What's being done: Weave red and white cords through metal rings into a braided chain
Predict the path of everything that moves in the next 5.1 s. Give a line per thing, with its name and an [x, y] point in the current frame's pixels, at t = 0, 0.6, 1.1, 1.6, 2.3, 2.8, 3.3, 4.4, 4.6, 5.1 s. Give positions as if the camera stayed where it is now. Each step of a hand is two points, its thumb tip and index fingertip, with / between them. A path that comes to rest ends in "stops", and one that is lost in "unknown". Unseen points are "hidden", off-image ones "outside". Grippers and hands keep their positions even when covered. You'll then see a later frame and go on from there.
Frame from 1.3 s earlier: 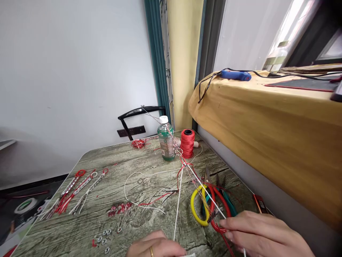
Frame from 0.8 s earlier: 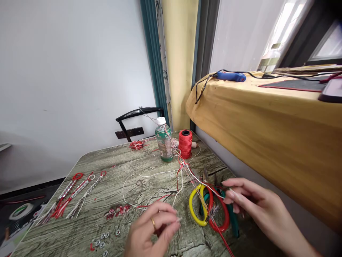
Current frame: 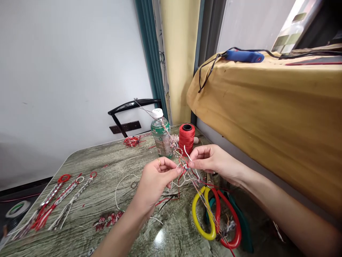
white cord: [186, 169] [184, 166] [182, 164] [183, 162] [187, 173] [189, 176] [188, 175] [192, 176] stops
red cord: [182, 173] [182, 173] [182, 173] [182, 173] [182, 173] [186, 172] [187, 173] [189, 172] stops
left hand: [184, 168]/[179, 170] [181, 165]/[177, 166] [180, 162]/[176, 164] [177, 159]/[173, 160] [179, 179]/[180, 178] [189, 182]/[187, 177] [189, 182]/[190, 180] [193, 180]/[196, 176] [191, 181]/[197, 176] [193, 181]/[193, 180]
right hand: [189, 166]/[193, 166] [188, 164]/[192, 164] [188, 164]/[190, 162] [188, 151]/[189, 152] [199, 161]/[200, 164] [195, 176]/[196, 183] [194, 179]/[194, 186] [198, 182]/[193, 181] [197, 182]/[191, 183] [200, 178]/[198, 181]

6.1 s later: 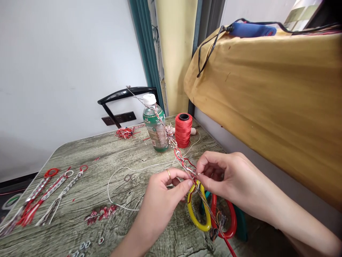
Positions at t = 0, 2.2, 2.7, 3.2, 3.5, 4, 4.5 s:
white cord: [193, 176] [203, 181] [193, 168] [184, 156] [177, 153] [175, 155] [182, 159]
red cord: [188, 168] [177, 172] [177, 168] [177, 168] [177, 168] [177, 168] [179, 171]
left hand: [192, 180]/[194, 182] [175, 153]/[177, 155] [177, 155]/[178, 156] [174, 154]/[174, 157] [174, 154]/[173, 157] [176, 156]/[177, 154] [174, 172]/[175, 175]

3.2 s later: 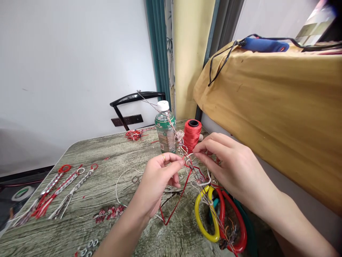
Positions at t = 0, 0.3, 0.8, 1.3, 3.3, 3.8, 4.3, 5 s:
white cord: [196, 163] [189, 159] [186, 161] [192, 165] [205, 178] [212, 181] [208, 181] [193, 175]
left hand: [186, 160]/[185, 163] [186, 160]/[184, 162] [187, 161]/[188, 160] [184, 178]/[184, 181] [193, 163]/[196, 167] [192, 163]/[195, 168] [192, 161]/[194, 170] [194, 164]/[194, 167]
right hand: [199, 154]/[195, 156] [198, 160]/[193, 160] [193, 160]/[188, 161] [208, 157]/[202, 161] unknown

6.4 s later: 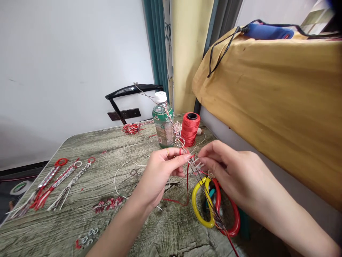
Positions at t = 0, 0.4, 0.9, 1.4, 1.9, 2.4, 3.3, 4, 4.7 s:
white cord: [196, 164] [201, 164] [190, 158] [193, 159] [192, 158] [199, 152] [189, 160] [189, 160] [192, 160]
left hand: [192, 155]/[192, 158] [193, 155]/[192, 153] [192, 157]/[192, 158] [193, 156]/[192, 158] [192, 156]/[191, 159] [191, 156]/[189, 160] [177, 169]/[174, 170] [169, 172]/[166, 176] [192, 167]/[184, 165]
right hand: [203, 161]/[201, 161] [213, 146]/[213, 138] [187, 151]/[187, 151] [189, 151]/[186, 149] [195, 146]/[198, 151] [226, 115]/[225, 126] [200, 155]/[195, 156] [206, 148]/[203, 147] [202, 164]/[199, 164]

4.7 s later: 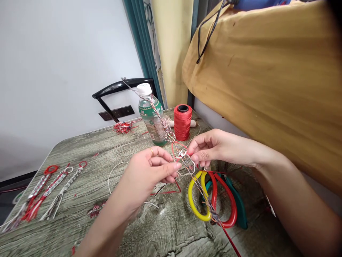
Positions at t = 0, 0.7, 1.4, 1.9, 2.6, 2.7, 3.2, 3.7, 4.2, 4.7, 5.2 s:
white cord: [183, 156] [179, 152] [179, 152] [178, 149] [176, 151] [176, 150] stops
red cord: [179, 158] [178, 149] [175, 147] [178, 149] [176, 149] stops
left hand: [183, 164]/[174, 162] [159, 152]/[156, 153] [172, 159]/[168, 149] [180, 154]/[178, 156] [181, 153]/[178, 154] [180, 155]/[177, 157] [180, 157]/[175, 161] [181, 158]/[175, 162] [177, 155]/[176, 152] [176, 152]/[177, 150] [166, 152]/[172, 152]
right hand: [193, 160]/[190, 160] [196, 135]/[198, 140] [192, 144]/[183, 141] [185, 153]/[185, 156] [181, 151]/[176, 148] [179, 149]/[177, 150] [187, 151]/[190, 154] [188, 159]/[192, 162] [185, 140]/[180, 146] [183, 147]/[184, 152] [184, 144]/[186, 150]

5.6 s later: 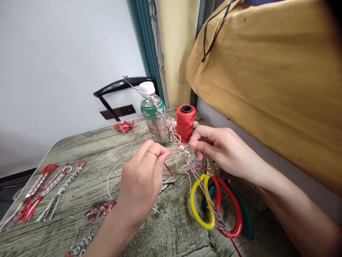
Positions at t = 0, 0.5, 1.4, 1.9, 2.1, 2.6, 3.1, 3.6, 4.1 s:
white cord: [182, 151] [181, 152] [181, 152] [182, 155] [182, 156] [189, 172] [182, 157] [185, 162] [186, 158]
red cord: [180, 149] [179, 150] [180, 150] [181, 152] [181, 151] [181, 162] stops
left hand: [165, 155]/[170, 160] [180, 153]/[178, 152] [175, 156]/[176, 157] [181, 159]/[181, 162] [184, 161]/[180, 156] [179, 187]/[187, 186] [185, 160]/[182, 153] [187, 166]/[186, 161] [182, 194]/[176, 192]
right hand: [193, 144]/[197, 151] [186, 154]/[186, 158] [189, 152]/[196, 158] [191, 162]/[196, 169] [196, 162]/[191, 160] [207, 176]/[202, 182] [190, 163]/[186, 160] [193, 171]/[194, 175] [222, 182]/[215, 176]

